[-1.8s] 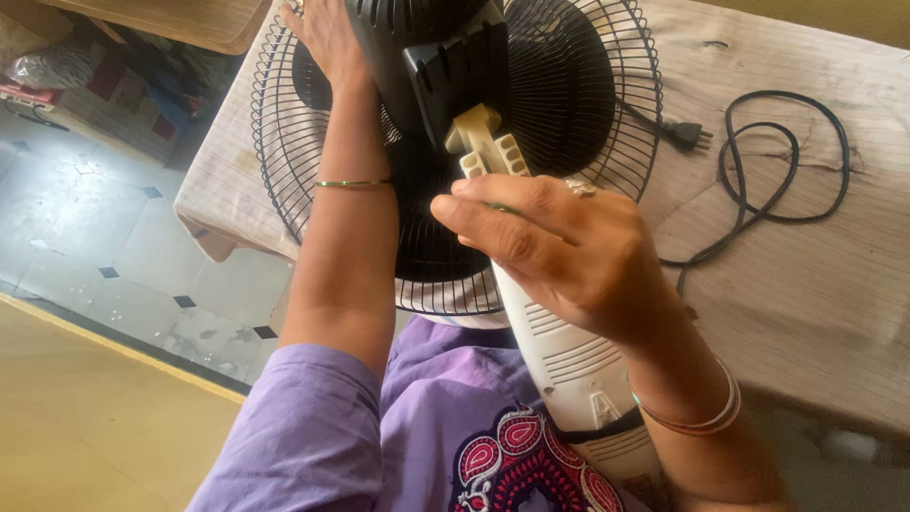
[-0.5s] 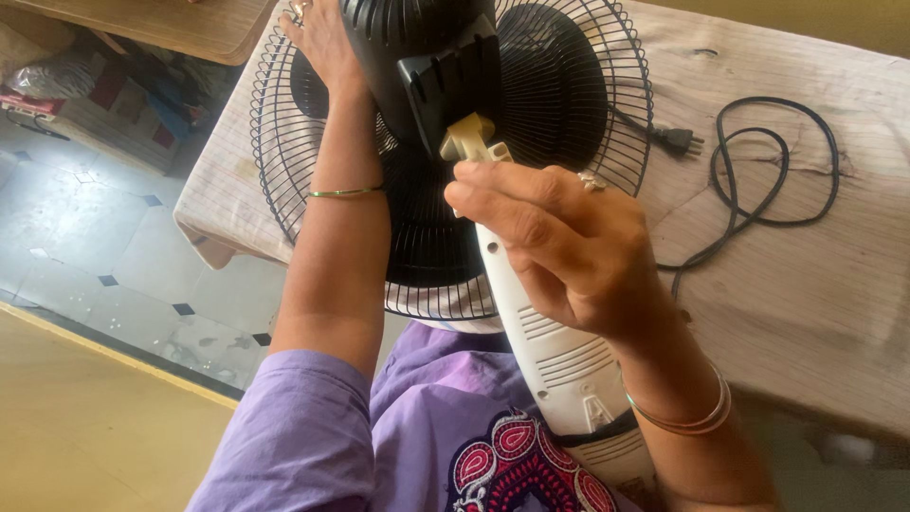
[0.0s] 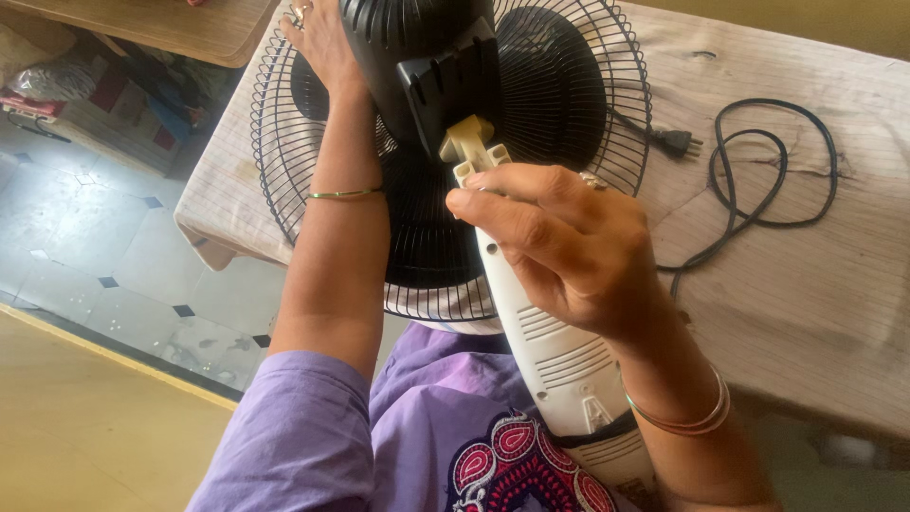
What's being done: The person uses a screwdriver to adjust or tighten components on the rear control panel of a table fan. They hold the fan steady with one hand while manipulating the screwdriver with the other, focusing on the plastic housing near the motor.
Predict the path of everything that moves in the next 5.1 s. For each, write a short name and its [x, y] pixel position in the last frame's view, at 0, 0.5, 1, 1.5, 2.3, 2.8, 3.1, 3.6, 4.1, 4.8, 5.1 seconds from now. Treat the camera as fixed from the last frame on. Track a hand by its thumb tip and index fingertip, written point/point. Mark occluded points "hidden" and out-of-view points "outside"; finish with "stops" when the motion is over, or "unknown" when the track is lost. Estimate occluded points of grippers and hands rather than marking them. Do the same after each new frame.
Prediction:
right hand: [475, 210]/[456, 198] [471, 211]/[454, 188] [463, 225]/[448, 196] [461, 224]/[445, 195] [468, 224]/[449, 193] [467, 228]/[452, 196] [465, 228]/[449, 193] [465, 225]/[448, 187] [474, 219]/[463, 184] [461, 225]/[458, 202] [459, 243]/[471, 201]

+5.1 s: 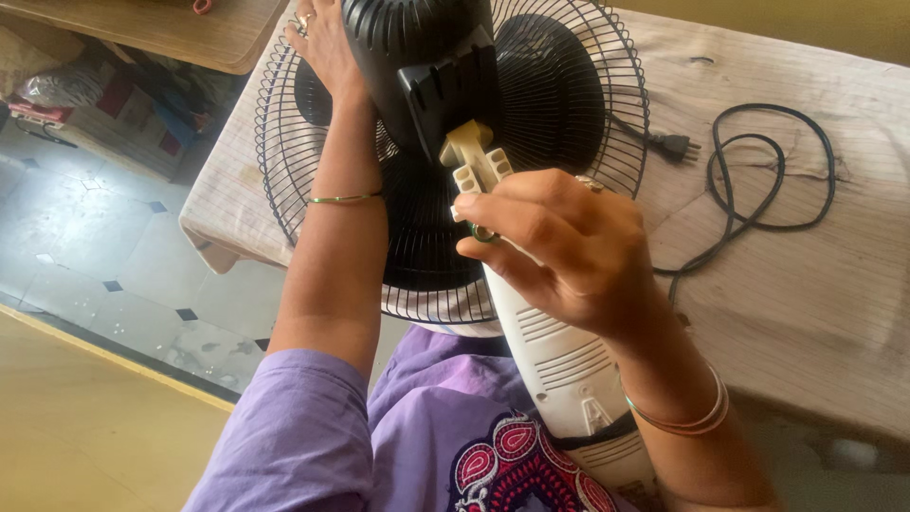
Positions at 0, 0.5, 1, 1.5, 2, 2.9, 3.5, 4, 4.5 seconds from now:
right hand: [456, 248]/[467, 206] [453, 251]/[461, 210] [461, 246]/[458, 207] [458, 241]/[456, 203] [459, 242]/[452, 203] [461, 242]/[456, 204] [462, 243]/[457, 203] [463, 237]/[461, 199] [471, 237]/[462, 194]

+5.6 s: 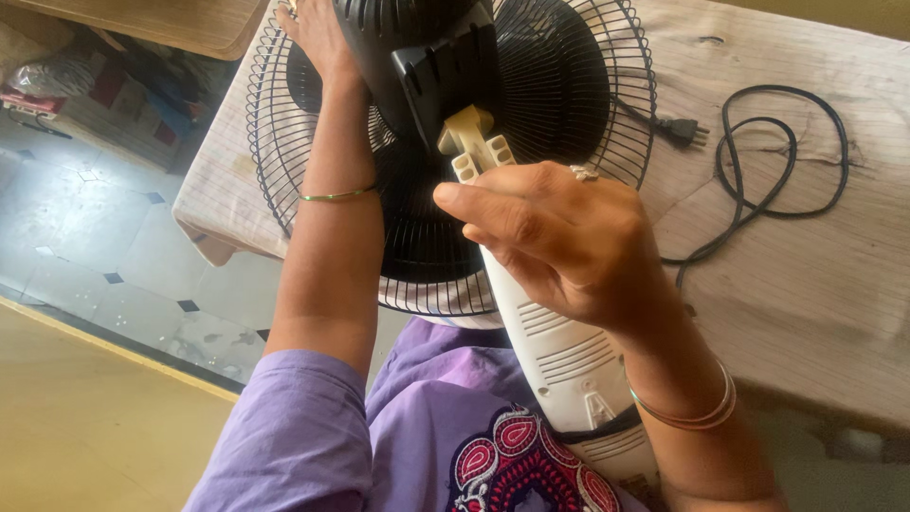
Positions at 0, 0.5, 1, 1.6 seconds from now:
right hand: [459, 224]/[444, 195] [467, 222]/[448, 197] [472, 216]/[448, 194] [473, 212]/[447, 188]

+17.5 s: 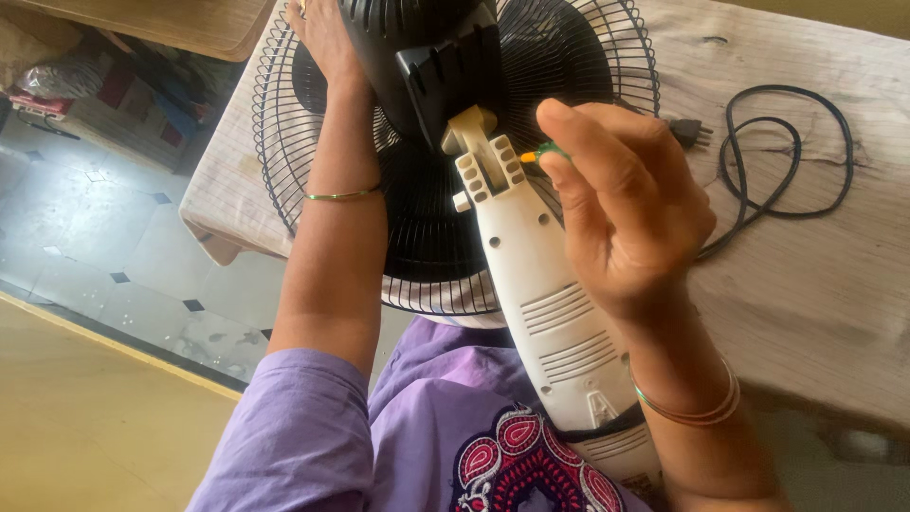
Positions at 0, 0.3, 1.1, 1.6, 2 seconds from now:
right hand: [542, 154]/[554, 110] [529, 142]/[513, 103] [575, 143]/[568, 106] [572, 136]/[557, 102] [545, 141]/[531, 106]

